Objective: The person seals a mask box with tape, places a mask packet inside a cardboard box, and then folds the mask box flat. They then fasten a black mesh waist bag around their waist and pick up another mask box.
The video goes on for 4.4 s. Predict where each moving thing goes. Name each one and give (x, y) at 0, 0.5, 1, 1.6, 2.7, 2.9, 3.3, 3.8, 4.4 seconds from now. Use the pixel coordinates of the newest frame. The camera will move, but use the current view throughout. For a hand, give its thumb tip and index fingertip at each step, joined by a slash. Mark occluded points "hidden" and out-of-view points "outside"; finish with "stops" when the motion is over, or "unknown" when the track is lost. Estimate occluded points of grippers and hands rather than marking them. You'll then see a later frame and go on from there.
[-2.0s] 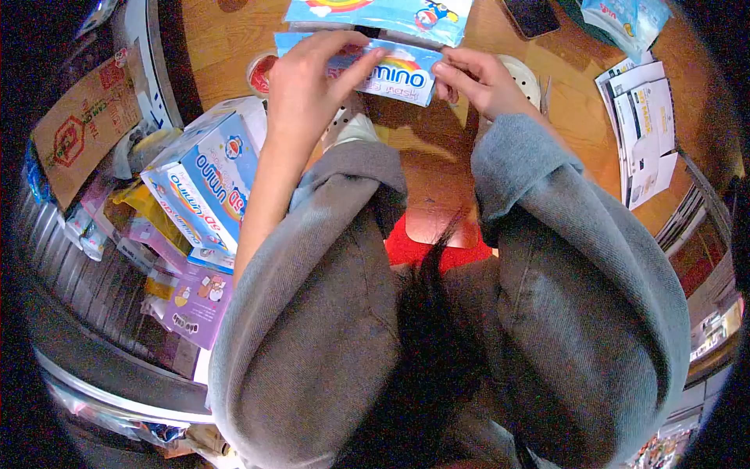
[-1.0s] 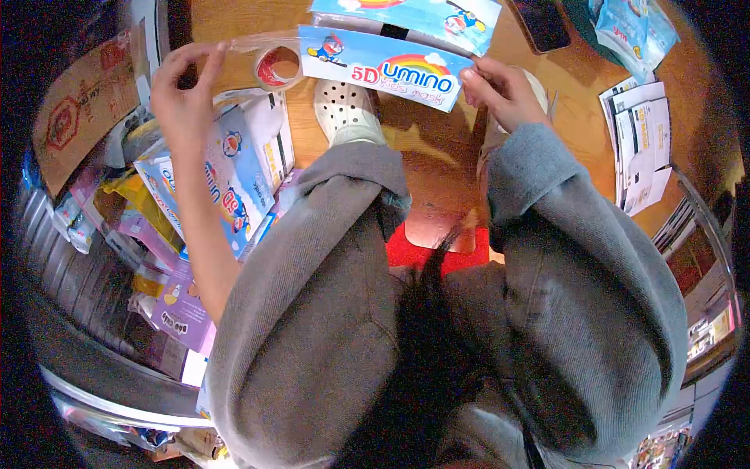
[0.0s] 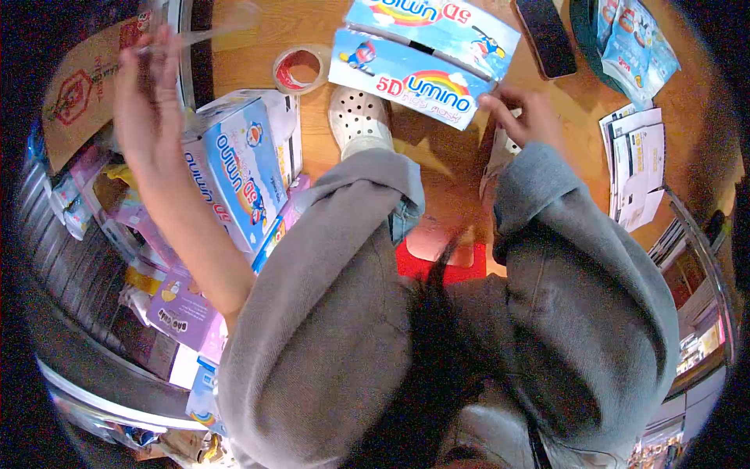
blue 5D Umino mask box: (422, 54) (451, 42) (457, 39) stops
strip of clear tape: (202, 34) (320, 48) (401, 53) hidden hidden hidden hidden hidden hidden
left hand: (125, 59)/(144, 45) (232, 15)/(262, 13) (405, 30)/(390, 22) (510, 105)/outside unknown
right hand: (485, 102)/(497, 110) (550, 121)/(549, 78) (495, 41)/(432, 70) (520, 17)/(504, 73) outside outside unknown

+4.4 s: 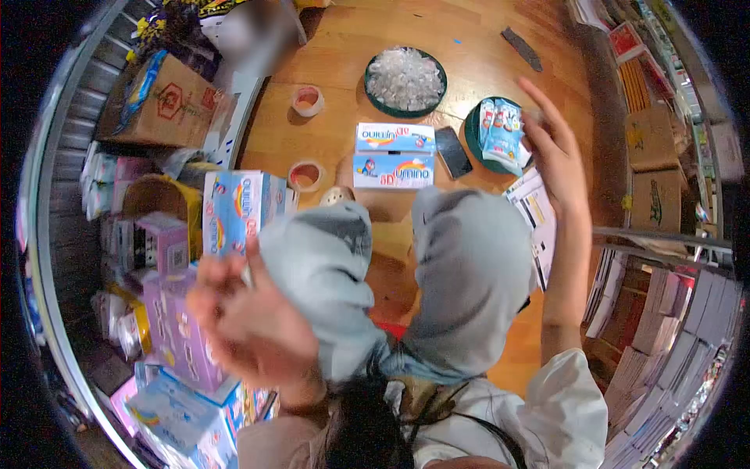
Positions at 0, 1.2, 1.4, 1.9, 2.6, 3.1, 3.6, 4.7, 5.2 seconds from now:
left hand: (199, 348)/(211, 296) (356, 106)/(353, 111) (410, 133)/(402, 134) (441, 147)/(424, 141) (435, 146)/(425, 141) (438, 146)/(428, 142) (433, 145)/(425, 144) (438, 144)/(426, 143) (432, 145)/(424, 147)
right hand: (527, 122)/(518, 94) (451, 136)/(446, 141) (445, 143)/(435, 153) (450, 142)/(433, 155) (449, 144)/(433, 158) (439, 150)/(431, 159) (435, 152)/(429, 157) (434, 153)/(430, 157) (437, 147)/(433, 158)

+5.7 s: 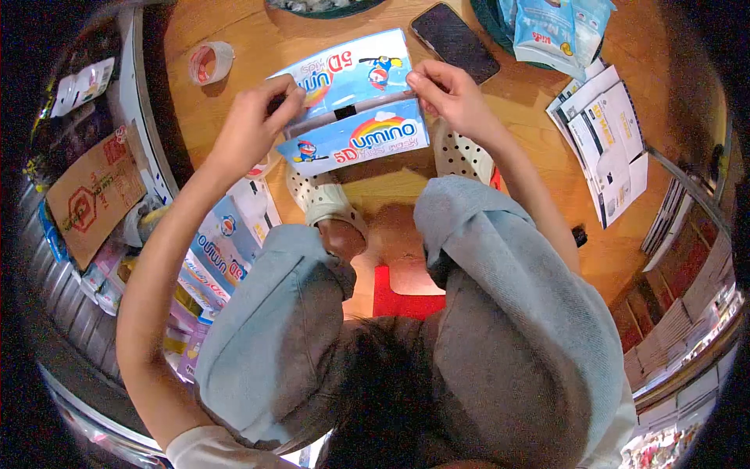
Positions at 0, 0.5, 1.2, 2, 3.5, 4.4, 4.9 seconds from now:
blue 5D Umino mask box: (348, 110) (334, 114) (331, 118) (304, 144) stops
strip of clear tape: (334, 89) (260, 127) (177, 176) (131, 349) hidden hidden hidden
left hand: (302, 95)/(286, 106) (227, 135)/(215, 149) (132, 188)/(134, 186) (108, 367)/(113, 326) outside unknown
right hand: (409, 79)/(414, 94) (407, 81)/(410, 95) (407, 78)/(414, 92) (256, 125)/(234, 74) unknown

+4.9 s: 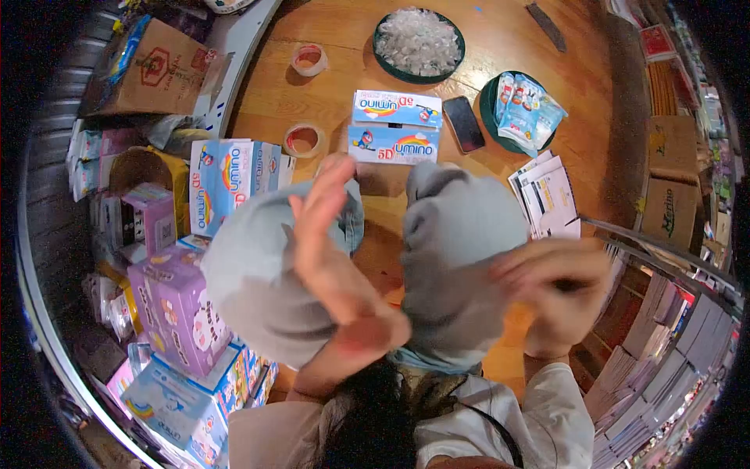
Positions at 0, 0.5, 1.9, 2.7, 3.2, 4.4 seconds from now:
blue 5D Umino mask box: (395, 127) (395, 127) (395, 127) (388, 123) (387, 123) (376, 124)
left hand: (350, 361)/(336, 185) (319, 173)/(357, 162) (325, 107)/(325, 110) (350, 123)/(349, 128) (353, 122)/(348, 125) (351, 115)/(348, 112)
right hand: (513, 291)/(512, 261) (444, 45)/(452, 50) (412, 78)/(405, 70) (365, 103)/(357, 95) (362, 106)/(356, 101) (359, 108)/(361, 105)

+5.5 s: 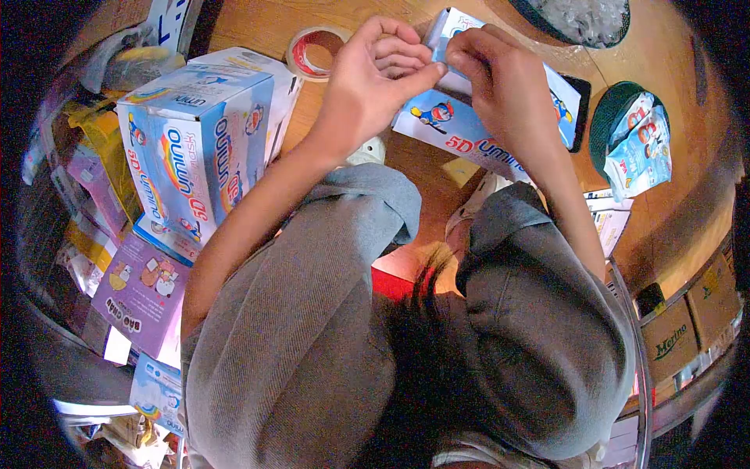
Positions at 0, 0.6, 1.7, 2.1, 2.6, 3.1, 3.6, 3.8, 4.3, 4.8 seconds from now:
blue 5D Umino mask box: (466, 117) (481, 111) (481, 114) (476, 112) (476, 110) (490, 106) stops
left hand: (444, 74)/(417, 42) (444, 72)/(419, 39) (446, 75)/(447, 48) (460, 79)/(456, 77) (455, 74)/(459, 74) (451, 78)/(455, 83) (452, 77)/(454, 87) (452, 79)/(452, 86) (458, 77)/(457, 84) (458, 77)/(458, 89)
right hand: (463, 62)/(459, 53) (478, 56)/(475, 50) (479, 73)/(478, 58) (484, 74)/(479, 59) (472, 72)/(481, 57) (491, 65)/(493, 54) (466, 86)/(470, 71) (467, 83)/(471, 74) (471, 74)/(477, 72) (474, 70)/(478, 67)

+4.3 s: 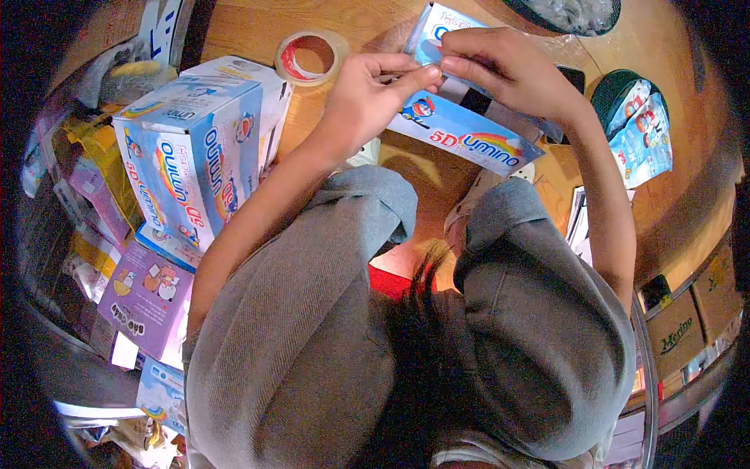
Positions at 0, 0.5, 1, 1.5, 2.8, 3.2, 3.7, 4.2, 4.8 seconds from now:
right hand: (449, 69)/(457, 67) (452, 66)/(458, 62) (454, 59)/(457, 59) (454, 58)/(463, 58) (473, 58)/(477, 57) (484, 63)/(475, 65) (505, 79)/(502, 76) (527, 115)/(540, 111) (545, 129)/(555, 127)

